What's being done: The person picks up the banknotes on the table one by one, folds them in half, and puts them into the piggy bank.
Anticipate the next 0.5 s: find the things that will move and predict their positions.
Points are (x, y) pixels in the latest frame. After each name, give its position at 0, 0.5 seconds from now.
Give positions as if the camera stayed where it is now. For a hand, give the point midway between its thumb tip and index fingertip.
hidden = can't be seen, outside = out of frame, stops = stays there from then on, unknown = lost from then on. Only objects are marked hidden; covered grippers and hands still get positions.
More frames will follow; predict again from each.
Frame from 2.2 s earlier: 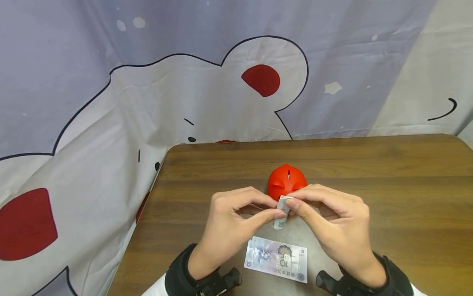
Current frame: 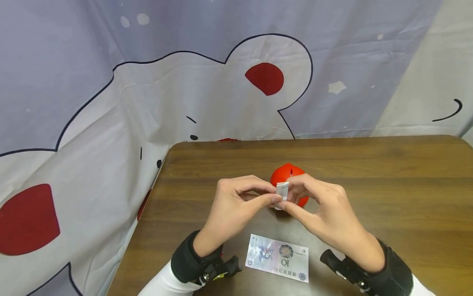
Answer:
pale play banknote: (282, 194) (303, 164)
left hand: (275, 194) (282, 179)
right hand: (278, 197) (299, 164)

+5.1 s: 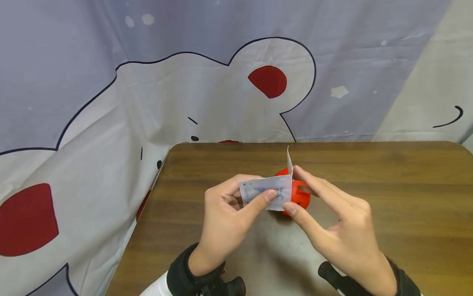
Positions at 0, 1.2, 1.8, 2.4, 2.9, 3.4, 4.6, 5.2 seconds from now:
pale play banknote: hidden (290, 204) (280, 197) (272, 184) (278, 190) (287, 205) (276, 194) (282, 186)

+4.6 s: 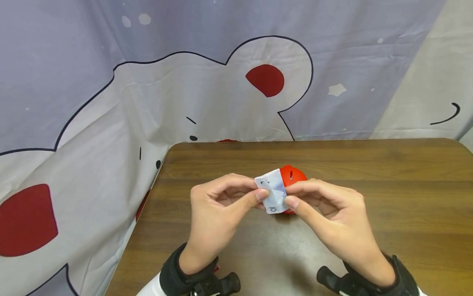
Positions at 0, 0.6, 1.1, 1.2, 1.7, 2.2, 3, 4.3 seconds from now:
pale play banknote: (273, 192) (279, 184) (286, 201) (286, 199) (285, 204) (280, 200) (277, 194) (298, 170)
left hand: (262, 192) (272, 195) (276, 198) (278, 198) (280, 202) (273, 199) (271, 196) (285, 183)

